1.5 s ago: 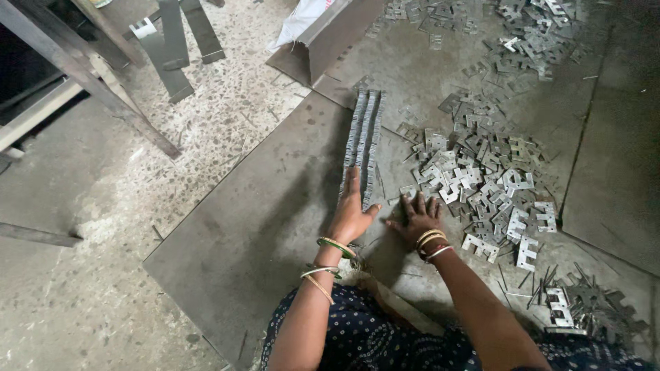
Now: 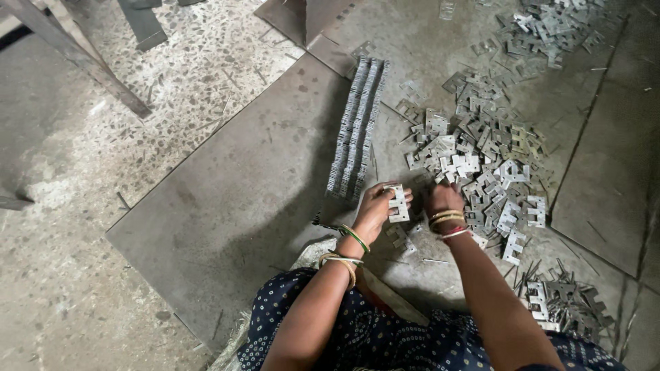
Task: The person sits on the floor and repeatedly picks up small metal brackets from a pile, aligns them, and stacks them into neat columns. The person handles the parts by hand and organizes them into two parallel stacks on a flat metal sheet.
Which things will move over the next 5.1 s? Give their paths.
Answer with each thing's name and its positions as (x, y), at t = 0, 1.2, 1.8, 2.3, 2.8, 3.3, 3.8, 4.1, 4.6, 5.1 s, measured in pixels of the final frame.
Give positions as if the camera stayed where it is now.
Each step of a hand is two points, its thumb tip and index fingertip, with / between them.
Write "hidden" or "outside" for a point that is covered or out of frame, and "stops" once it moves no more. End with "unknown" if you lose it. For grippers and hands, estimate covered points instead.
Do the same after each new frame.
small stack of E-shaped metal plates: (397, 203) (386, 198) (392, 194) (394, 202) (389, 203) (394, 205) (392, 206) (397, 205) (392, 204) (420, 230)
left hand: (393, 188)/(401, 184) (394, 191)/(389, 189) (398, 194)/(396, 179) (394, 178)/(395, 180) (394, 178)/(395, 181) (402, 186)/(399, 180) (399, 191)/(393, 180) (405, 191)/(398, 178) (400, 192)/(394, 177) (428, 222)/(424, 205)
right hand: (421, 188)/(431, 190) (413, 201)/(418, 196) (418, 216)/(421, 206) (400, 234)/(411, 229) (417, 221)/(422, 212) (484, 282)/(486, 282) (402, 266)/(395, 253) (447, 265)/(457, 258) (546, 280)/(549, 283) (502, 247)/(519, 251)

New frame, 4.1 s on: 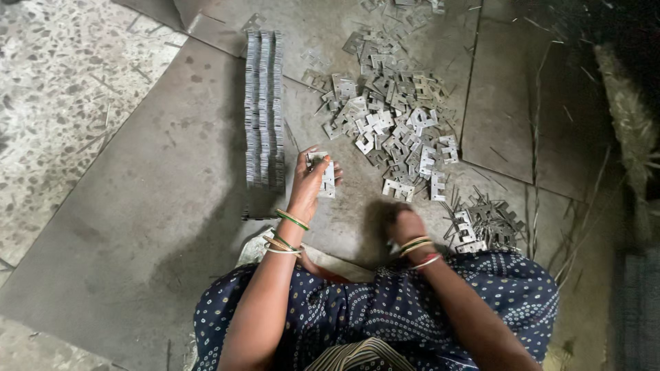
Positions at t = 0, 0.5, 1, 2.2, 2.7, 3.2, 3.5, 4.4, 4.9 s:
small stack of E-shaped metal plates: (324, 175) (319, 175) (353, 194) (364, 198) (360, 198) (363, 197) (359, 191) (357, 193) (355, 188)
left hand: (327, 160)/(319, 148) (324, 162)/(314, 149) (359, 184)/(352, 168) (365, 181)/(366, 178) (367, 189)/(363, 178) (369, 190)/(363, 175) (368, 188)/(360, 170) (354, 167)/(359, 169) (340, 162)/(358, 165)
right hand: (386, 218)/(393, 209) (469, 206)/(472, 208) (428, 188)/(443, 188) (416, 163)/(432, 162) (458, 142)/(459, 138) (430, 163)/(429, 163) (417, 181)/(417, 174) (389, 191)/(395, 178) (389, 190)/(394, 183)

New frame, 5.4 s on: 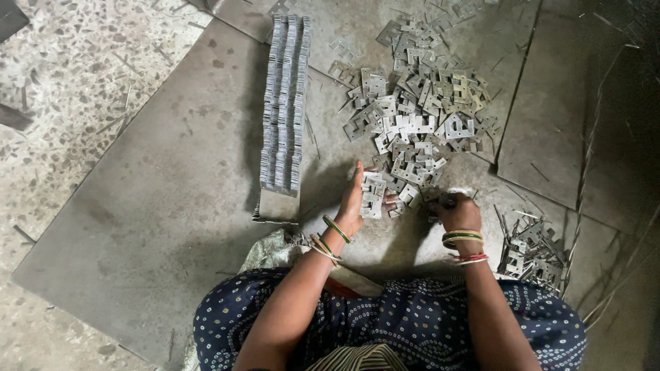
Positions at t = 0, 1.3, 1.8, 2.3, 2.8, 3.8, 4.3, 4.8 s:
left hand: (358, 165)/(381, 173) (373, 168)/(376, 173) (368, 165)/(382, 183) (358, 163)/(379, 171) (361, 163)/(382, 176) (352, 161)/(372, 168) (349, 160)/(372, 169) (356, 160)/(367, 170)
right hand: (435, 203)/(448, 198) (421, 213)/(430, 212) (425, 205)/(428, 198) (414, 216)/(418, 207) (441, 205)/(440, 194) (474, 208)/(499, 200) (427, 169)/(434, 164) (408, 187)/(409, 176)

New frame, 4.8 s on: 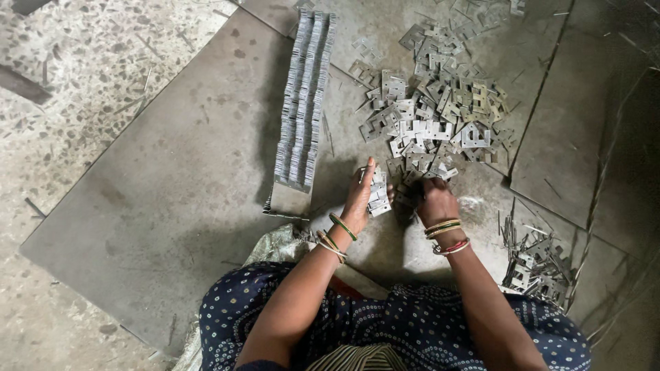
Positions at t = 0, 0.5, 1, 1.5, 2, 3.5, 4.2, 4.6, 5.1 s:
left hand: (371, 161)/(380, 172) (367, 160)/(390, 178) (360, 158)/(389, 173) (364, 159)/(392, 175) (376, 161)/(393, 180) (387, 169)/(397, 184) (377, 160)/(390, 179) (388, 170)/(394, 174) (401, 188)/(404, 187)
right hand: (419, 192)/(421, 181) (424, 195)/(416, 176) (431, 203)/(426, 194) (425, 207)/(436, 195) (413, 201)/(425, 196) (426, 209)/(430, 201) (432, 216)/(444, 201) (433, 208)/(442, 202) (411, 234)/(417, 223)

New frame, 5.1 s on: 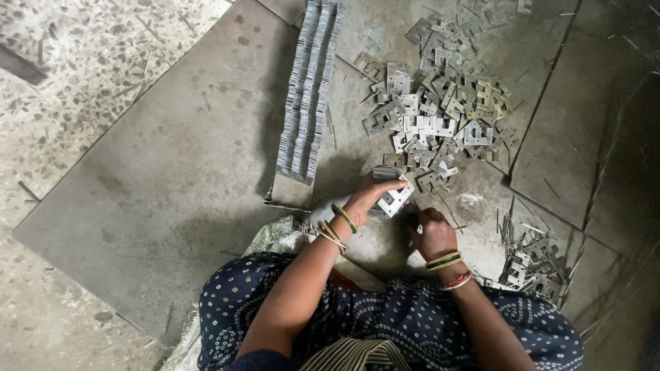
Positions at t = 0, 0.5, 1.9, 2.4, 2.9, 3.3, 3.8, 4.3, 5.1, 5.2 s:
small stack of E-shaped metal plates: (389, 192) (388, 190) (387, 186) (381, 185) (375, 183) (371, 183) (375, 185) stops
left hand: (402, 183)/(405, 182) (400, 177)/(401, 173) (398, 180)/(394, 164) (372, 153)/(384, 159) (374, 156)/(386, 165) (356, 149)/(379, 166) (369, 156)/(383, 168) (361, 151)/(383, 169) (382, 159)/(389, 169) (381, 159)/(388, 169)
right hand: (410, 228)/(416, 218) (440, 186)/(436, 187) (415, 203)/(412, 199) (401, 198)/(403, 189) (432, 158)/(457, 146) (421, 186)/(441, 172) (441, 188)/(443, 184) (412, 179)/(417, 169) (426, 190)/(437, 187) (426, 191)/(436, 189)

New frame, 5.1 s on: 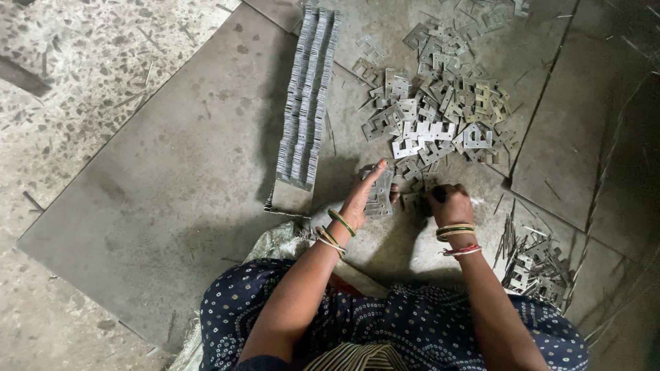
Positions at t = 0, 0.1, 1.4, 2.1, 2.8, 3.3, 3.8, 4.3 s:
left hand: (382, 163)/(390, 173) (381, 164)/(388, 173) (391, 172)/(393, 173) (389, 173)/(399, 178) (397, 184)/(397, 179) (396, 180)/(392, 169) (396, 176)/(395, 170) (380, 161)/(382, 164)
right hand: (427, 194)/(438, 190) (427, 194)/(437, 192) (429, 184)/(436, 179) (434, 199)/(437, 184) (435, 239)/(433, 218) (431, 202)/(429, 192) (420, 189)/(418, 179) (419, 219)/(423, 198)

